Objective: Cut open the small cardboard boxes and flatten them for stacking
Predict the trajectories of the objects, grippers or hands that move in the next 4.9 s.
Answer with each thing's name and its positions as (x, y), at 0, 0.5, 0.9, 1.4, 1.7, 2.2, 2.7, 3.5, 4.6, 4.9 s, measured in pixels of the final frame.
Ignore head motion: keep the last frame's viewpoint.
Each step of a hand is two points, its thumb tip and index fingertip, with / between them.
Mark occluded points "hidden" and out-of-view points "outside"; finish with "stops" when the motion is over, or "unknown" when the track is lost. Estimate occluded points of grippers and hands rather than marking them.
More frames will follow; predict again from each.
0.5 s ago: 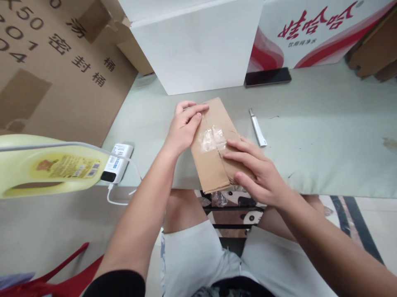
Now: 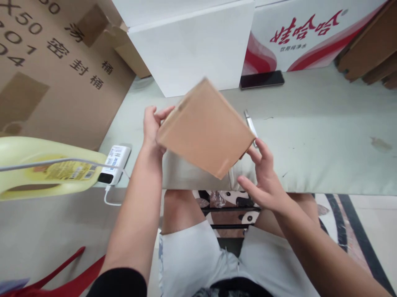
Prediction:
small taped cardboard box: (205, 129) (234, 133) (229, 142) (233, 141) (232, 142) (234, 142) (235, 141) (230, 142) (234, 142) (235, 141)
white utility knife: (251, 126) (251, 126) (251, 126) (251, 126) (251, 126) (281, 137) (260, 170) (221, 154) hidden hidden
right hand: (237, 178)/(253, 141) (261, 178)/(251, 147) (248, 178)/(244, 158) (263, 163)/(253, 144) (250, 146)/(249, 132) (272, 146)/(273, 142) (269, 177)/(269, 177) (238, 160)/(236, 165) (246, 185)/(247, 193) (248, 195)/(252, 207)

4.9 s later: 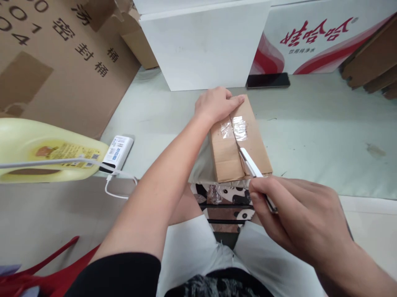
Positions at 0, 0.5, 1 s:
white utility knife: (256, 172) (310, 186) hidden
left hand: (244, 97)/(230, 111) (227, 97)/(233, 104) (225, 99)/(237, 99)
right hand: (256, 187)/(259, 199) (304, 209)/(302, 216) unknown

